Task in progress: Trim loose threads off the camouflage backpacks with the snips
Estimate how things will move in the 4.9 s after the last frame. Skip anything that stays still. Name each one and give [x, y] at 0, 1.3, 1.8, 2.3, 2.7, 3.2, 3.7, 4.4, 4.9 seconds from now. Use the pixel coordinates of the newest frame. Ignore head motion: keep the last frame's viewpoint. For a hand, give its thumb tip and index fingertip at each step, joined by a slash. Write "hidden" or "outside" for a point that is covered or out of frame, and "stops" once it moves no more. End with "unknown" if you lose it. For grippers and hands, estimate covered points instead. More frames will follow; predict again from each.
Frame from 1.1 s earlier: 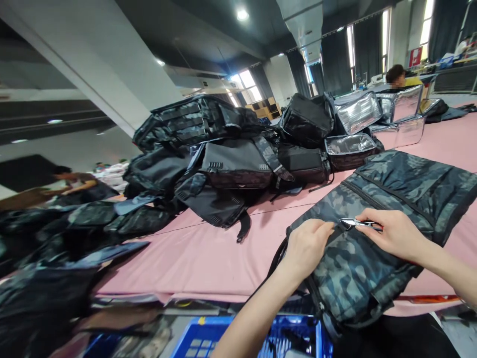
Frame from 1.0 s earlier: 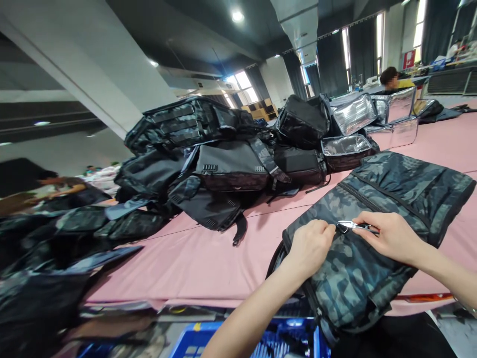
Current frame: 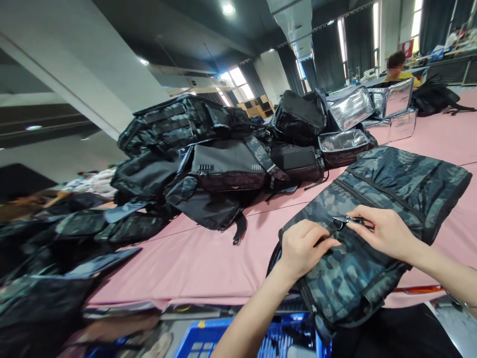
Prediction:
red-handled thread snips: [353, 221] [367, 221] [406, 205] [393, 250] [366, 255] [342, 267] [304, 271] [306, 271] [295, 279]
left hand: [333, 239]/[328, 237] [264, 251]/[261, 253] [356, 331]/[350, 322] unknown
right hand: [351, 225]/[349, 221] [357, 227]/[355, 219] [402, 213]/[402, 199] [381, 258]/[376, 241] [359, 266]/[354, 249] [336, 278]/[333, 264] [305, 278]/[306, 268] [307, 276]/[306, 267] [302, 281]/[306, 280]

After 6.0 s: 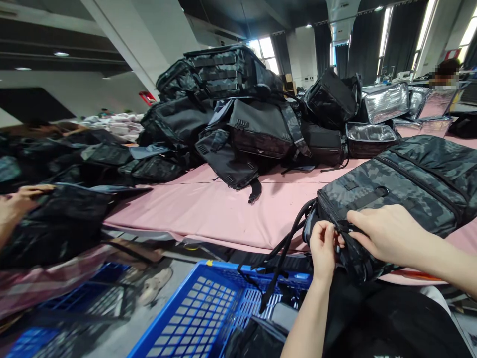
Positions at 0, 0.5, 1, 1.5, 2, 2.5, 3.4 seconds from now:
camouflage backpack: [397, 207] [390, 203] [376, 198] [358, 215] [358, 215] [363, 213] [361, 212]
red-handled thread snips: [347, 226] [456, 233] outside [463, 299] [430, 304] [378, 272] [393, 289]
left hand: [333, 226]/[334, 231] [344, 275]/[337, 261] [362, 254]/[353, 249] [308, 248]/[302, 245] unknown
right hand: [357, 231]/[359, 228] [440, 232]/[441, 218] outside [464, 288]/[462, 290] [435, 300]/[430, 293] [372, 277]/[376, 259] [388, 286]/[385, 272]

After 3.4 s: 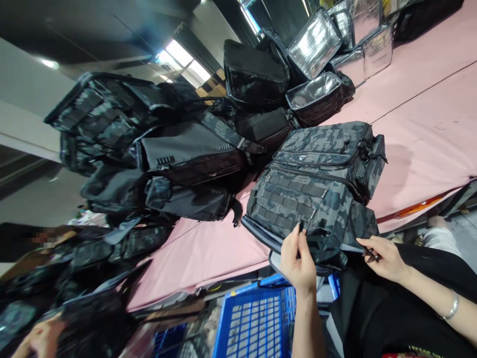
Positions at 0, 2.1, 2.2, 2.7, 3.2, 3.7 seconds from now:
camouflage backpack: [317, 189] hidden [319, 187] [318, 193] [313, 198] [311, 199]
red-handled thread snips: [370, 254] [379, 270] [382, 270] [391, 276] [405, 221] [395, 217]
right hand: [367, 251]/[358, 241] [393, 272]/[361, 243] [393, 271]/[360, 241] [405, 277]/[367, 251] [410, 224]/[401, 214] [399, 217]/[389, 212]

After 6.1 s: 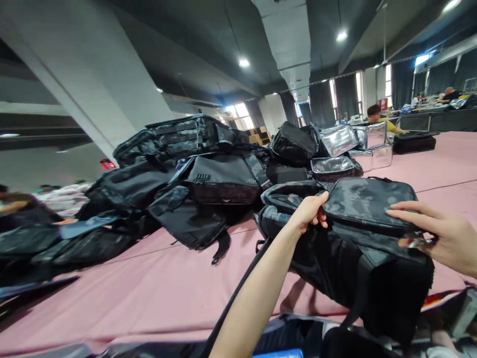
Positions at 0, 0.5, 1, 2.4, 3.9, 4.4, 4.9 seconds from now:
camouflage backpack: [350, 244] [344, 233] [342, 233] [342, 233] [342, 231] [331, 245] [338, 239]
red-handled thread snips: [421, 239] [399, 187] [416, 199] [416, 211] [412, 212] hidden hidden
left hand: [328, 193]/[327, 210] [375, 226]/[362, 210] [362, 198]/[358, 198] [363, 199]/[359, 200] [363, 199]/[360, 200] [362, 208]/[356, 208] [362, 203]/[356, 204]
right hand: [405, 229]/[397, 208] [384, 186]/[390, 193] [395, 197]/[399, 192] [414, 213]/[415, 213] [410, 212]/[411, 213] unknown

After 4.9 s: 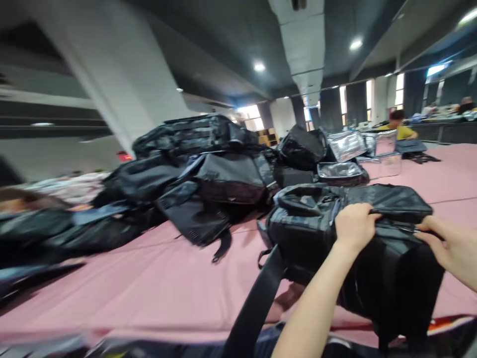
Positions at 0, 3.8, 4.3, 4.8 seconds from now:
camouflage backpack: [352, 251] outside stops

